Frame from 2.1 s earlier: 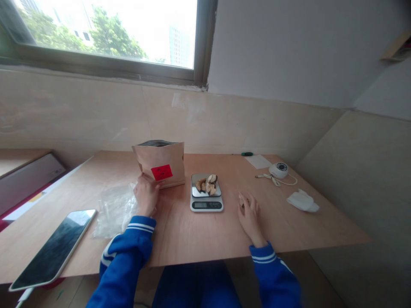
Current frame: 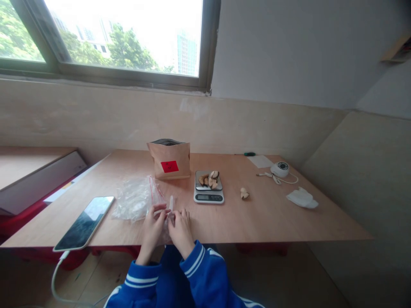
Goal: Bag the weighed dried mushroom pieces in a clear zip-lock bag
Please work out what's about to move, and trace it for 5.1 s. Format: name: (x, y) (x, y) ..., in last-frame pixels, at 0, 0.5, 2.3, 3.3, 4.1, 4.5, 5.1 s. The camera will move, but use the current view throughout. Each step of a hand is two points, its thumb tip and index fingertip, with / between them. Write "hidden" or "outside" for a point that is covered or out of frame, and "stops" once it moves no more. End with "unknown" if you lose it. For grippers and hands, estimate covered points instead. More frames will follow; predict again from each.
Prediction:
clear zip-lock bag: (166, 221) (188, 207) (180, 191) (179, 193) (179, 192) (174, 193) (194, 188)
handful of dried mushroom pieces: (208, 181) (208, 181) (206, 179) (188, 195) (188, 195) (182, 199) (199, 189)
round dried mushroom piece with dark rim: (215, 175) (215, 175) (215, 175) (215, 175) (188, 179) (187, 182) (185, 186)
left hand: (167, 209)/(164, 206) (187, 208)/(189, 198) (179, 197)/(176, 191) (181, 201)/(177, 196) (184, 199)/(179, 194) (183, 203)/(178, 201) (181, 198)/(165, 189)
right hand: (172, 219)/(169, 216) (200, 203)/(187, 200) (210, 175)/(207, 172) (190, 182)/(184, 187) (188, 177)/(190, 177) (175, 182)/(173, 178) (213, 185)/(204, 185)

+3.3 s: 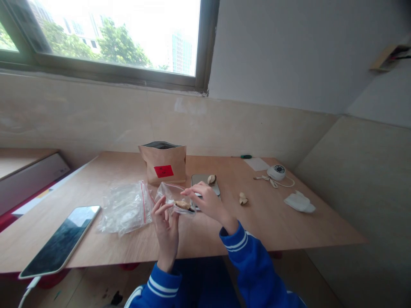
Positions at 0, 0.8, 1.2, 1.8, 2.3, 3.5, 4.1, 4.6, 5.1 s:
clear zip-lock bag: (175, 201) (174, 200) (169, 202) (191, 196) (197, 219) (199, 234) (195, 233) (189, 230) (200, 234)
handful of dried mushroom pieces: (184, 204) (184, 203) (178, 208) (196, 197) (199, 223) (210, 233) (202, 232) (196, 227) (209, 231)
round dried mushroom piece with dark rim: (211, 180) (185, 186) (183, 189) (181, 195) (189, 218) (192, 232) (183, 229) (177, 227) (191, 232)
left hand: (177, 210)/(172, 205) (180, 208)/(175, 203) (179, 212)/(173, 210) (176, 208)/(159, 198) (180, 213)/(178, 208) (173, 220)/(172, 221) (167, 216)/(168, 215) (157, 216)/(158, 216) (173, 220)/(173, 219)
right hand: (186, 190)/(180, 195) (184, 185)/(187, 183) (170, 190)/(168, 185) (212, 194)/(202, 193) (219, 212)/(218, 197) (228, 218)/(224, 220) (229, 217)/(221, 215) (218, 224)/(215, 217) (231, 219)/(228, 218)

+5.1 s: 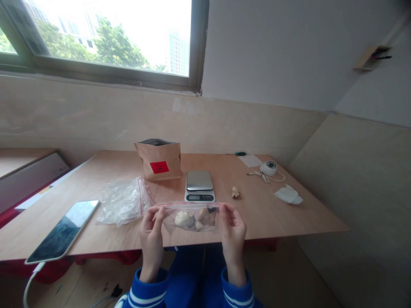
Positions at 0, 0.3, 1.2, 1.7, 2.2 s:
clear zip-lock bag: (191, 221) (195, 225) (180, 217) stops
handful of dried mushroom pieces: (200, 219) (204, 226) (183, 219) stops
right hand: (218, 207)/(217, 207) (223, 206)/(223, 205) (179, 208)/(178, 201) (176, 205)/(176, 207) (175, 207)/(175, 209)

